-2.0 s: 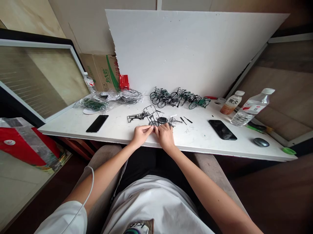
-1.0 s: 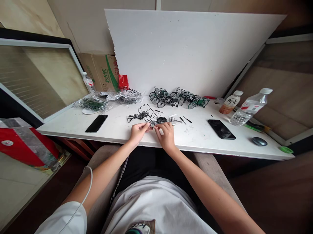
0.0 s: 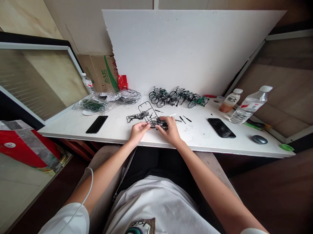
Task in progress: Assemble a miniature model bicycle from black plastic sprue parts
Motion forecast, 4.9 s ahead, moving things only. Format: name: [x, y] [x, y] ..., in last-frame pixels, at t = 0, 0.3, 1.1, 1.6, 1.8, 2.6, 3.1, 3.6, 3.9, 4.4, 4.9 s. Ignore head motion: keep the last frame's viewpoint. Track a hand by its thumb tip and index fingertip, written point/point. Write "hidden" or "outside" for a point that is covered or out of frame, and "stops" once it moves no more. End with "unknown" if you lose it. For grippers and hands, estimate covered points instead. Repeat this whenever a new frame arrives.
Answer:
black rectangular plastic sprue with small parts: [148, 113] [156, 118] [156, 124] [152, 123] [152, 123] [153, 121] [152, 120] [153, 119] [148, 116] [147, 118] [154, 121]
left hand: [152, 125]/[150, 124] [155, 129]/[153, 128] [152, 124]/[151, 124] [154, 125]/[153, 126] [154, 124]/[153, 125] [150, 122]/[148, 121] [151, 123]/[150, 118] [151, 123]/[150, 119] [148, 119]/[146, 117] [144, 117]/[141, 116] [154, 126]/[155, 125]
right hand: [157, 125]/[159, 120] [159, 120]/[161, 116] [151, 126]/[154, 126] [152, 127]/[156, 129] [153, 126]/[157, 129] [149, 127]/[151, 121] [151, 124]/[151, 124] [158, 123]/[154, 126] [149, 127]/[150, 119] [152, 123]/[157, 128] [155, 120]/[158, 123]

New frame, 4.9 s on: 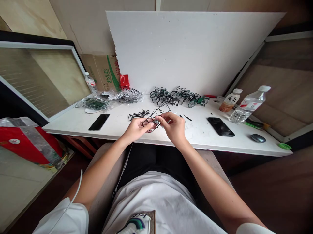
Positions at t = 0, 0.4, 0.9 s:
right hand: [156, 117]/[159, 120] [152, 122]/[151, 120] [155, 121]/[153, 120]

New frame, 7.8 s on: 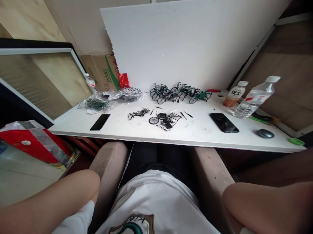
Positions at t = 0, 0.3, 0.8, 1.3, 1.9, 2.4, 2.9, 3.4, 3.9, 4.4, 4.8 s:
black rectangular plastic sprue with small parts: [170, 122] [170, 122] [170, 122] [170, 124] [160, 123] [157, 117] [153, 118] [156, 118] [155, 117] stops

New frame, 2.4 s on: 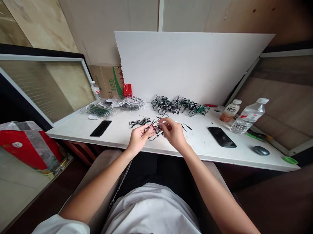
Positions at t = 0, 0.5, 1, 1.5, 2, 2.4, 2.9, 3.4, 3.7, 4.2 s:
black rectangular plastic sprue with small parts: [157, 127] [153, 127] [156, 128] [155, 127] [154, 126] [154, 125] [153, 125] [154, 125] [152, 130] [149, 130]
left hand: [154, 129]/[154, 124] [154, 130]/[151, 122] [155, 131]/[153, 125] [154, 129]/[149, 123] [152, 129]/[148, 125] [151, 127]/[149, 124] [135, 131]/[134, 133] [129, 123]/[138, 133] [145, 123]/[147, 121] [151, 128]/[150, 125]
right hand: [159, 123]/[158, 122] [157, 127]/[154, 123] [158, 121]/[160, 128] [155, 126]/[157, 130] [156, 124]/[157, 131] [152, 127]/[154, 125] [155, 126]/[156, 122] [157, 124]/[157, 121] [154, 128]/[154, 127] [153, 127]/[154, 126]

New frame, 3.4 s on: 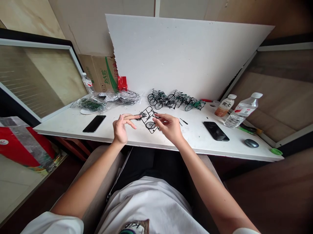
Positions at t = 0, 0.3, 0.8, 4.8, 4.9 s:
black rectangular plastic sprue with small parts: [150, 120] [148, 124] [145, 124] hidden hidden
left hand: [123, 117]/[133, 128] [140, 117]/[143, 115] [147, 122]/[146, 119] unknown
right hand: [153, 119]/[154, 116] [150, 122]/[150, 121] [149, 121]/[150, 120] [173, 106]/[169, 108] [171, 106]/[167, 109]

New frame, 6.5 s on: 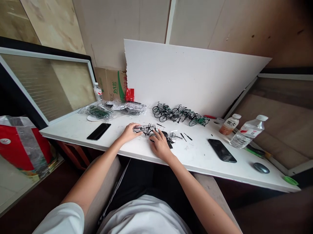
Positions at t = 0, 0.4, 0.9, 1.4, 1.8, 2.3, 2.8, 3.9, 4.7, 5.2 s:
long black plastic sprue with bicycle frame parts: [145, 129] [147, 130] [143, 132] [148, 124] [161, 128] [161, 139] [163, 140] [165, 137] [163, 137] [164, 140]
left hand: [142, 132]/[141, 126] [143, 133]/[143, 127] [140, 134]/[139, 127] [143, 128]/[140, 120] [152, 133]/[150, 122] [155, 136]/[155, 133] [156, 136]/[156, 132] [160, 137]/[157, 128] [158, 133]/[155, 129] [158, 136]/[156, 132]
right hand: [153, 142]/[149, 139] [156, 138]/[154, 132] [168, 133]/[166, 129] [160, 129]/[155, 132] [163, 126]/[161, 127] [157, 133]/[157, 135] [161, 135]/[158, 133] [161, 132]/[164, 134] [158, 130]/[160, 133] [161, 133]/[159, 130]

